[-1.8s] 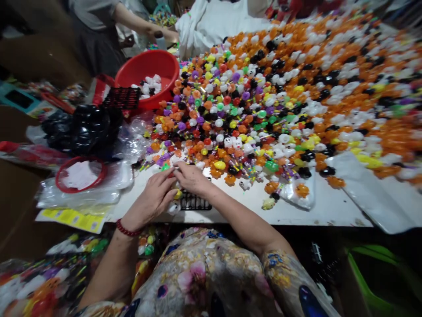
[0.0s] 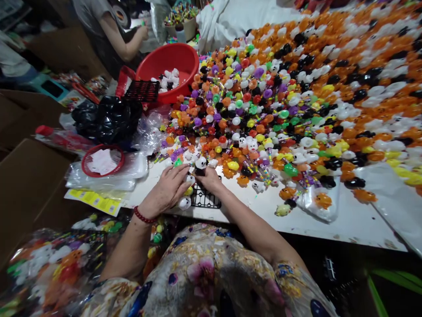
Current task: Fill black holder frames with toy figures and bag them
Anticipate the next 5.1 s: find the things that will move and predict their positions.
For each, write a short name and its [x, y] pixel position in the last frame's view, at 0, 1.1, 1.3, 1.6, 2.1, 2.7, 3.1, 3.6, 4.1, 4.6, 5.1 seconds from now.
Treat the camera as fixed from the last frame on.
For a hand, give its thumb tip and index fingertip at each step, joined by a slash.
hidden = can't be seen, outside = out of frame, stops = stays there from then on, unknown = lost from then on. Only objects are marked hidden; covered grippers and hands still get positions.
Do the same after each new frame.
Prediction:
black grid holder frame: [202, 195] [202, 195] [201, 194] [201, 193] [198, 190] [204, 187] [203, 188] [198, 183] [199, 180] [199, 186] [198, 191]
white skull toy figure: [201, 163] [193, 163] [193, 161] [190, 159] [191, 159] [191, 159] [194, 157] [194, 156] [194, 154] [193, 156] [192, 158]
white round toy figure: hidden hidden hidden hidden hidden hidden [244, 153] [202, 189] [195, 190] [191, 194] [188, 197]
left hand: [186, 181]/[192, 169] [190, 176]/[196, 164] [190, 173]/[195, 162] [189, 170]/[196, 163] [185, 169]/[191, 160] [215, 215]/[220, 204] [199, 210]/[210, 202] [191, 204]/[194, 199] [189, 203]/[195, 197] [192, 204]/[196, 197] [183, 213]/[187, 206]
right hand: [192, 174]/[191, 172] [194, 177]/[188, 173] [193, 174]/[185, 170] [191, 175]/[185, 168] [192, 172]/[188, 172] [247, 164]/[251, 162] [244, 170]/[242, 167] [192, 198]/[195, 198] [193, 197]/[193, 198] [204, 191]/[200, 187] [247, 164]/[244, 162]

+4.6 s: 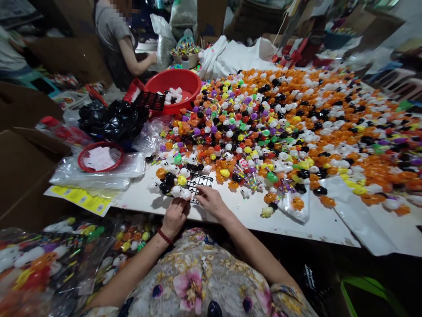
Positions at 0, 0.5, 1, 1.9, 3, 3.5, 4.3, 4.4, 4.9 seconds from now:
orange pumpkin toy figure: hidden hidden hidden hidden [199, 179] [191, 184] hidden hidden hidden
left hand: [186, 204]/[191, 198] [180, 209]/[185, 201] [187, 190]/[193, 183] [191, 191]/[197, 179] [189, 193]/[194, 189] [188, 193]/[192, 187] [191, 195]/[198, 180] [192, 195]/[199, 180] [195, 194]/[200, 179]
right hand: [199, 192]/[195, 188] [238, 169]/[235, 167] [195, 181]/[194, 182] [237, 173]/[234, 173] [191, 187]/[190, 186] [191, 194]/[187, 190] [188, 195]/[184, 193] [188, 195]/[183, 193] [245, 187]/[242, 186]

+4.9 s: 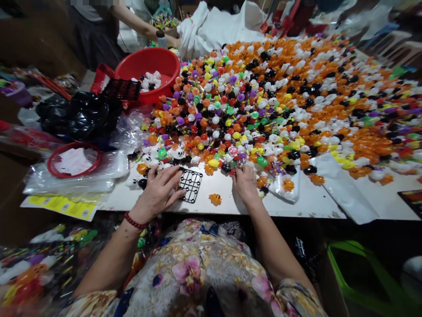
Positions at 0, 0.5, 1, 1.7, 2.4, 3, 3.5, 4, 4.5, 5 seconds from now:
black toy figure: [226, 168] [198, 170] [182, 163] hidden hidden hidden hidden hidden hidden hidden
white toy figure with red stem: hidden hidden [231, 189] [234, 190] [192, 170] [185, 169] [182, 167] hidden hidden hidden
purple toy figure: hidden hidden hidden hidden hidden hidden hidden hidden [237, 161] [219, 156]
left hand: [182, 189]/[186, 174] [178, 186]/[183, 172] [178, 187]/[183, 169] [178, 184]/[183, 171] [177, 184]/[182, 170] [180, 188]/[182, 165] [179, 185]/[183, 167] [181, 183]/[186, 167] [180, 183]/[184, 165] [179, 178]/[183, 167]
right hand: [236, 174]/[234, 174] [210, 169]/[204, 167] [181, 170]/[175, 169] [242, 185]/[236, 179] [183, 175]/[185, 173] [181, 175]/[179, 171] [184, 177]/[179, 173] [181, 178]/[176, 177] [231, 167]/[231, 166] [223, 163]/[220, 164]

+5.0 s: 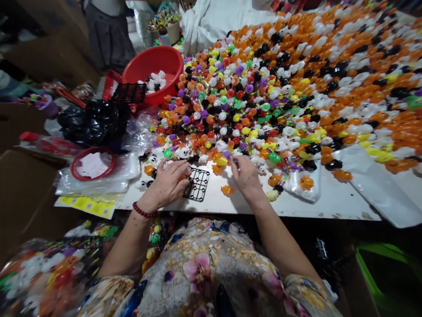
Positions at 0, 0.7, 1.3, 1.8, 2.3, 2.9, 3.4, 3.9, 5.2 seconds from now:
white skull toy figure: hidden hidden hidden [203, 160] [194, 162] [191, 163] [193, 163] hidden [190, 161]
left hand: [186, 179]/[191, 167] [188, 180]/[192, 165] [188, 179]/[192, 166] [187, 179]/[191, 166] [187, 180]/[191, 165] [186, 181]/[189, 162] [189, 182]/[192, 168] [197, 169]/[199, 165] [200, 211]/[202, 199]
right hand: [231, 162]/[228, 162] [187, 160]/[181, 159] [242, 168]/[243, 169] [196, 167]/[196, 162] [193, 168]/[190, 164] [195, 171]/[188, 168] [194, 172]/[191, 168] [190, 169]/[187, 165] [235, 164]/[230, 162]

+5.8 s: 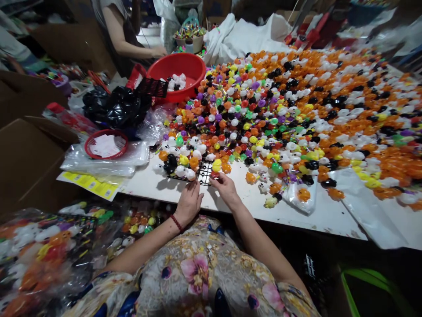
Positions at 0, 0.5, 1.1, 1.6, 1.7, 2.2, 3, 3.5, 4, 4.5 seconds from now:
white round toy figure: [190, 174] [187, 176] [188, 174] [184, 181] [183, 181] [186, 182] [186, 181] [189, 180] stops
yellow toy figure: [217, 166] [199, 178] [201, 178] [198, 186] [197, 186] [198, 186] [199, 185] [202, 182] [199, 181] [198, 180]
pale yellow toy figure: [270, 202] [270, 202] [272, 202] [242, 186] [229, 181] [207, 170] [202, 175] [206, 170] stops
left hand: [201, 193]/[202, 182] [199, 195]/[205, 182] [202, 194]/[206, 182] [197, 201]/[203, 189] [197, 200]/[203, 188] [195, 200]/[202, 189] [195, 199]/[203, 188] [184, 157]/[189, 152] [196, 154]/[197, 157] [193, 161]/[195, 166]
right hand: [208, 177]/[209, 177] [201, 184]/[197, 182] [284, 201]/[276, 190] [242, 193]/[239, 184] [218, 187]/[219, 184] [204, 180]/[201, 177] [204, 181]/[200, 181] [213, 168]/[208, 161] [201, 151]/[198, 149] [200, 153]/[197, 153]

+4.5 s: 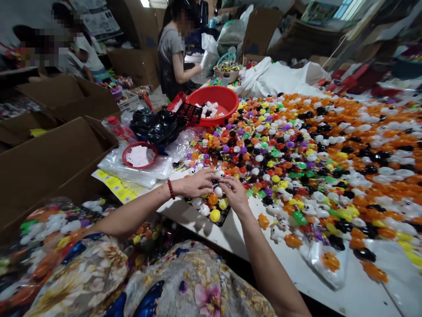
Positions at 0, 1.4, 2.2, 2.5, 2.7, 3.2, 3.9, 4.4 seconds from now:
white round toy figure: [205, 210] [197, 219] [199, 219] [200, 219] [200, 219] [200, 219] [196, 214] [196, 213]
orange pumpkin toy figure: [213, 199] [205, 205] [207, 206] [207, 206] [207, 206] [207, 206] [208, 202] [208, 202]
yellow toy figure: [215, 215] [209, 222] [218, 228] [222, 231] [222, 231] [222, 231] [211, 218] [212, 219]
pale yellow toy figure: [223, 203] [216, 210] [217, 210] [217, 210] [217, 210] [217, 210] [218, 207] [218, 206]
green toy figure: [299, 217] [299, 217] [299, 217] [299, 217] [300, 219] [275, 212] [268, 197] [222, 197]
white ghost toy figure: [278, 234] [278, 234] [278, 234] [278, 234] [278, 234] [257, 239] [274, 253] [288, 265]
left hand: [212, 191]/[213, 196] [218, 178]/[221, 180] [213, 240]/[234, 236] [227, 261]/[242, 260] [223, 250]/[235, 248] [221, 266]/[226, 259] [215, 245]/[223, 227] [213, 242]/[222, 227]
right hand: [220, 183]/[216, 182] [220, 180]/[214, 181] [293, 253]/[287, 244] [311, 243]/[305, 235] [305, 237]/[301, 233] [265, 224]/[265, 222] [256, 205]/[256, 204] [217, 202]/[216, 202]

